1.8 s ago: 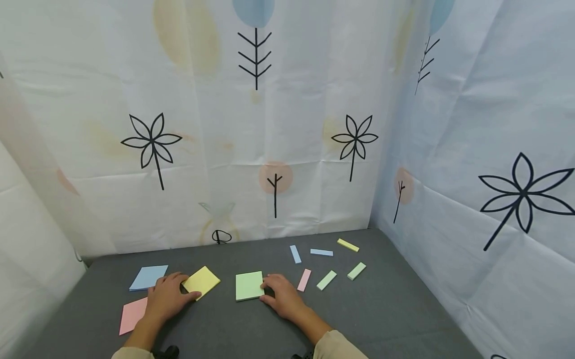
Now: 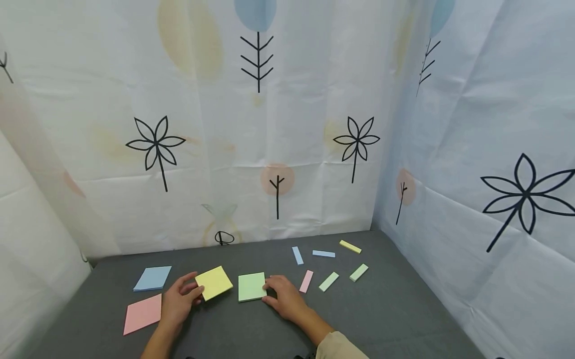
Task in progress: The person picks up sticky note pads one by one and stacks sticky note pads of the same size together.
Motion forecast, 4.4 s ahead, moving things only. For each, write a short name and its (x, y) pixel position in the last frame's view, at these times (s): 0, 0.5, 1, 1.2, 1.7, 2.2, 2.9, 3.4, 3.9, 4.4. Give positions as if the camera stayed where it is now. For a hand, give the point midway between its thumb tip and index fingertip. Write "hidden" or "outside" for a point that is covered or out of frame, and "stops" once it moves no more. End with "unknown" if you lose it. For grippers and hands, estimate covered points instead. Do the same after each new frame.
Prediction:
yellow square sticky note pad: (214, 283) (230, 287) (240, 287) (244, 287) (246, 286) (248, 286) stops
left hand: (196, 283) (214, 285) (225, 285) (230, 284) (235, 289) (239, 297) (244, 296) (243, 297) (242, 297) (227, 293)

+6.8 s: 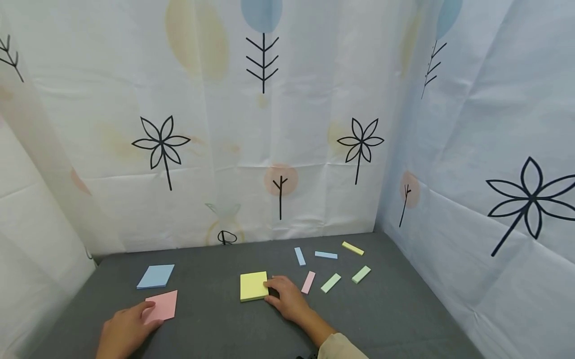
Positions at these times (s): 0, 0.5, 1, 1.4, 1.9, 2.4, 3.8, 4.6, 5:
pink square sticky note pad: (159, 308) (185, 299) (202, 289) (206, 285) (207, 285) (206, 285) (205, 284) (213, 276) (213, 277)
left hand: (156, 315) (179, 307) (197, 298) (202, 295) (202, 293) (200, 293) (199, 298) (216, 297) (205, 290)

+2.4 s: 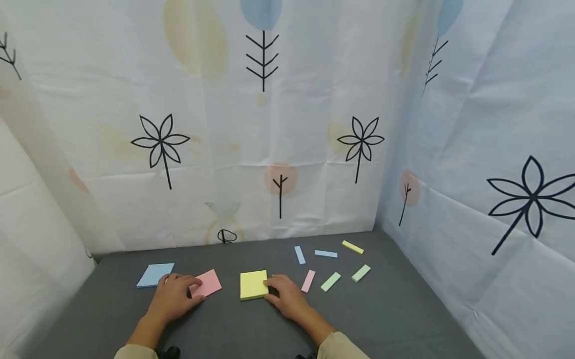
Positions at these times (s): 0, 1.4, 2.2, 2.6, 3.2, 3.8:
pink square sticky note pad: (206, 284) (205, 283) (213, 276) (213, 276) (214, 277) (221, 277)
left hand: (200, 292) (199, 297) (216, 296) (205, 289) (202, 293) (210, 290)

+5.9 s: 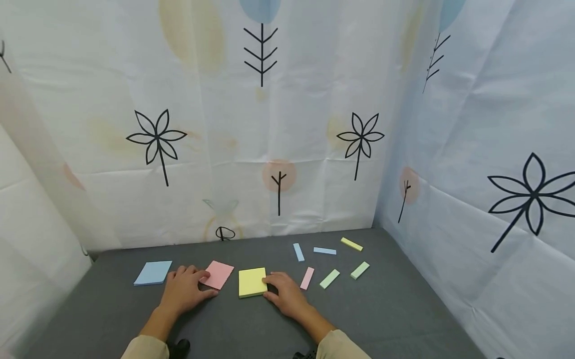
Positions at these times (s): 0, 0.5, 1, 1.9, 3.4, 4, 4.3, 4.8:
left hand: (210, 287) (213, 286) (217, 280) (211, 282) (204, 283) (200, 278) (199, 274) (206, 273)

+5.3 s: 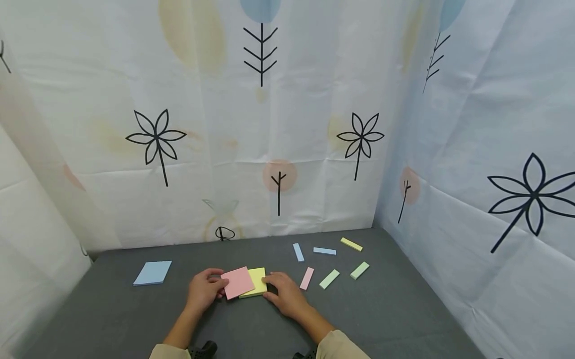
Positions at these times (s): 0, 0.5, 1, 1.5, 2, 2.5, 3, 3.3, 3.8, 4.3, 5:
pink square sticky note pad: (237, 282) (243, 282) (246, 281) (253, 281) stops
left hand: (223, 279) (232, 280) (239, 293) (243, 294) (241, 295) (240, 295) (240, 295) (239, 295) (227, 298) (199, 292) (168, 286)

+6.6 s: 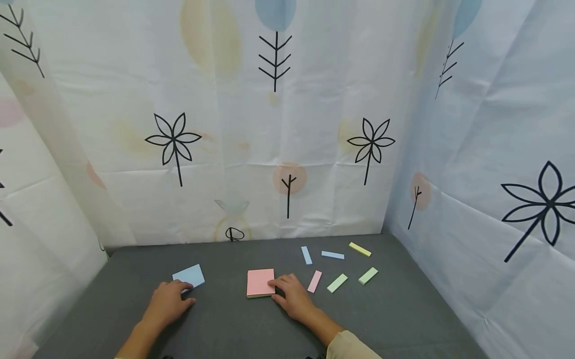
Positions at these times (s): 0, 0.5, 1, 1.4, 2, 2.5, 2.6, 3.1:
blue square sticky note pad: (189, 277) (203, 281) (211, 282) stops
left hand: (190, 297) (205, 303) (213, 301) (210, 294) (208, 292) (206, 289) (206, 289) (201, 287)

